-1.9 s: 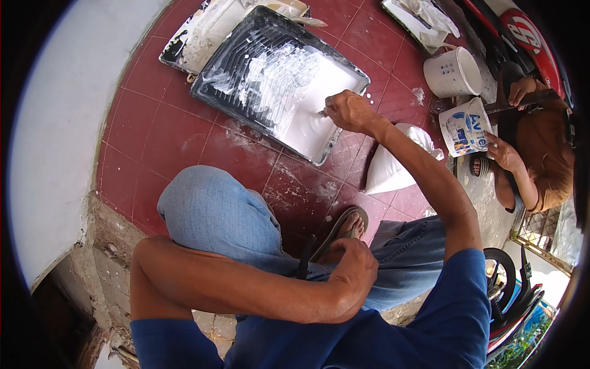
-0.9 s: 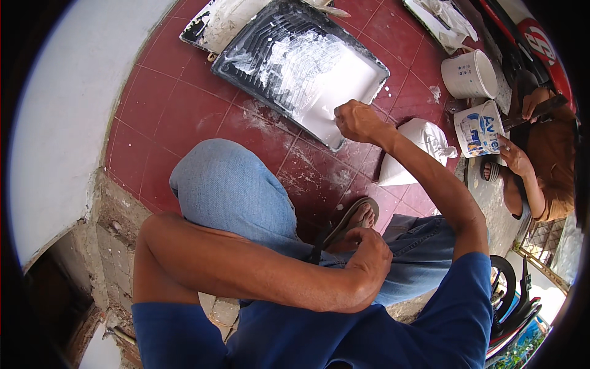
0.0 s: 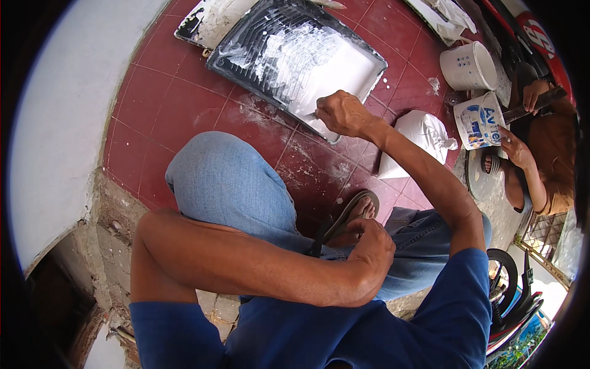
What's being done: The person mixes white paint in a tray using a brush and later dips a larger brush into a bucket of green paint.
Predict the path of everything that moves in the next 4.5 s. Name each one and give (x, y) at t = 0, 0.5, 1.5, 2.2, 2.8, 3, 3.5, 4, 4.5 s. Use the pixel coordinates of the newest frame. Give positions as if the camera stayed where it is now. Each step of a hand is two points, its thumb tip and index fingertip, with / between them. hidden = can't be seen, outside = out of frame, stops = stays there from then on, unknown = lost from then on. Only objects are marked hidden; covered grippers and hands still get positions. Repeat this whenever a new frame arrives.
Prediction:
thin wooden-handled stirring brush: (313, 115) (326, 125) (348, 93) (348, 88) (351, 73) (353, 77) (370, 56) (384, 70) (397, 78)
left hand: (361, 259)/(368, 236) (364, 260)/(373, 238) (366, 258)/(372, 234) (361, 255)/(367, 234) (357, 256)/(365, 233) (359, 252)/(363, 233) (361, 248)/(367, 230) (347, 225)/(351, 212) (351, 221)/(356, 211)
right hand: (324, 114)/(329, 116) (332, 114)/(337, 114) (346, 96)/(350, 98) (354, 79)/(357, 81) (358, 67)/(361, 69) (358, 69)/(361, 71) (384, 51)/(383, 54) (395, 66)/(394, 74) (414, 79)/(412, 85)

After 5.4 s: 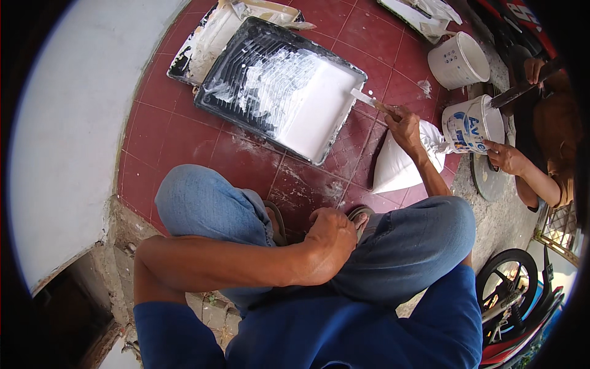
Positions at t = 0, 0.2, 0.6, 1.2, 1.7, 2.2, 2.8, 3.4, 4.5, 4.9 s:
thin wooden-handled stirring brush: (375, 103) (389, 103) (383, 98) (339, 21) (277, 11) (277, 11) (277, 11) (277, 11) hidden hidden
left hand: (321, 243)/(329, 229) (323, 242)/(333, 229) (325, 243)/(332, 231) (337, 240)/(338, 232) (331, 229)/(332, 220) (325, 206)/(324, 199) (329, 199)/(328, 190) (369, 255)/(369, 241) (98, 339)/(100, 330) (51, 291)/(54, 285)
right hand: (389, 114)/(390, 105) (400, 111)/(398, 102) (398, 108)/(398, 98) (352, 21)/(350, 19) (308, 15)/(318, 9) (324, 23)/(331, 28) (381, 136)/(376, 123) (370, 171)/(382, 160) outside outside/(369, 361)

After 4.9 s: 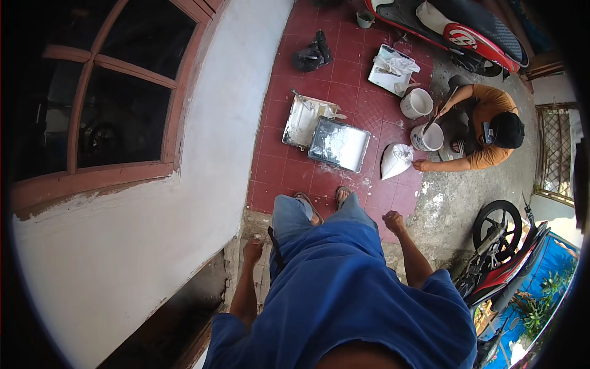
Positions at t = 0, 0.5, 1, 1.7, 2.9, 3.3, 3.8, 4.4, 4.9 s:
green plastic water dipper: (365, 19) (365, 19) (365, 19) (365, 19) (364, 27) (371, 30) (390, 80) (393, 171) (383, 162)
wide paintbrush with pale wooden handle: hidden hidden hidden (377, 18) (370, 33) (379, 39) (399, 92) (396, 178) (388, 168)
left hand: (261, 240)/(259, 239) (220, 191)/(221, 192) (225, 104)/(225, 99) (200, 67)/(195, 80) (203, 55)/(194, 69) (228, 70)/(217, 74) (215, 96)/(206, 90) (257, 151)/(252, 148) (308, 145)/(306, 145)
right hand: (382, 216)/(386, 218) (352, 211)/(358, 215) (355, 143)/(357, 152) (369, 32)/(367, 37) (369, 40)/(366, 44) (378, 49)/(372, 50) (400, 103)/(393, 105) (391, 193)/(385, 195) (387, 179)/(382, 182)

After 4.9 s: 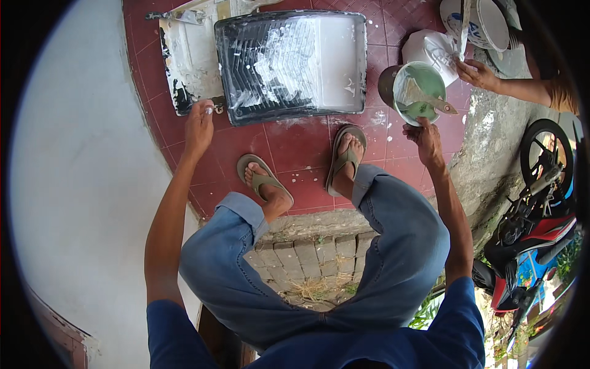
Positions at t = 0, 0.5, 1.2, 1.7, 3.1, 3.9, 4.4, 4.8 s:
green plastic water dipper: (418, 92) (395, 69) stops
wide paintbrush with pale wooden handle: (424, 97) (403, 71) (409, 66) (394, 63) (419, 74) (412, 36) (177, 35) (186, 38)
left hand: (210, 107)/(210, 104) (190, 72)/(200, 72) (202, 111)/(199, 113) (179, 116)/(177, 120) (176, 107)/(174, 114) (180, 106)/(177, 115) (174, 111)/(170, 111) (195, 102)/(187, 105)
right hand: (420, 116)/(408, 120) (406, 86)/(397, 89) (418, 70)/(437, 69) (398, 62)/(401, 57) (445, 80)/(440, 77) (444, 54)/(437, 47) (176, 18)/(181, 16) (186, 35)/(198, 29)

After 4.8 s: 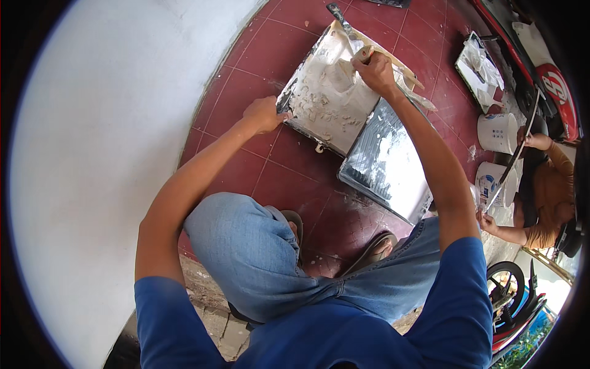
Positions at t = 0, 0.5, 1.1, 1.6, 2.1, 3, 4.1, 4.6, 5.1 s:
wide paintbrush with pale wooden handle: (355, 63) (340, 72) (331, 97) (369, 33) (351, 58) (328, 89) (306, 77) (298, 79) (313, 96)
wide paintbrush with red-tipped handle: (417, 98) (417, 98) (417, 98) (417, 98) (417, 98) (417, 98) (370, 76) (359, 84) (342, 92)
left hand: (287, 117)/(270, 112) (291, 112)/(280, 104) (291, 113)/(279, 107) (290, 112)/(280, 103) (319, 87)/(329, 104) (323, 104)/(317, 112) (301, 94)/(298, 102) (295, 98)/(291, 106) (309, 111)/(311, 117)
right hand: (354, 59)/(361, 66) (342, 73)/(344, 69) (333, 97)/(335, 95) (372, 34)/(372, 34) (348, 66)/(352, 61) (410, 97)/(423, 92) (371, 91)/(373, 91) (355, 110)/(358, 102) (345, 114)/(345, 109)

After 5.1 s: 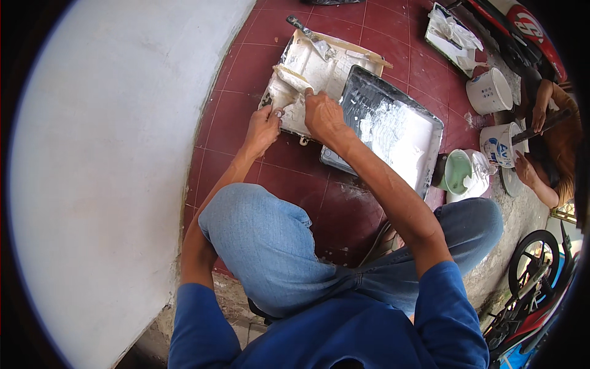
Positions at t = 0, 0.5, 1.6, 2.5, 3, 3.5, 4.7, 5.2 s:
wide paintbrush with pale wooden handle: (281, 96) (288, 86) (274, 92) (271, 90) (297, 77) (396, 93) (388, 130) (385, 137)
wide paintbrush with red-tipped handle: (297, 81) (315, 66) (288, 74) (327, 51) (354, 58) stops
left hand: (280, 109)/(284, 115) (277, 104)/(284, 111) (275, 104)/(276, 109) (275, 113)/(275, 118) (292, 100)/(293, 99) (385, 82)/(379, 92) (325, 120)/(325, 118) (324, 121)/(325, 118)
right hand: (312, 103)/(313, 99) (330, 86)/(329, 81) (300, 102)/(300, 84) (342, 42)/(346, 46) (370, 49)/(370, 31) (397, 108)/(401, 100) (390, 135)/(392, 128) (391, 150)/(389, 139)

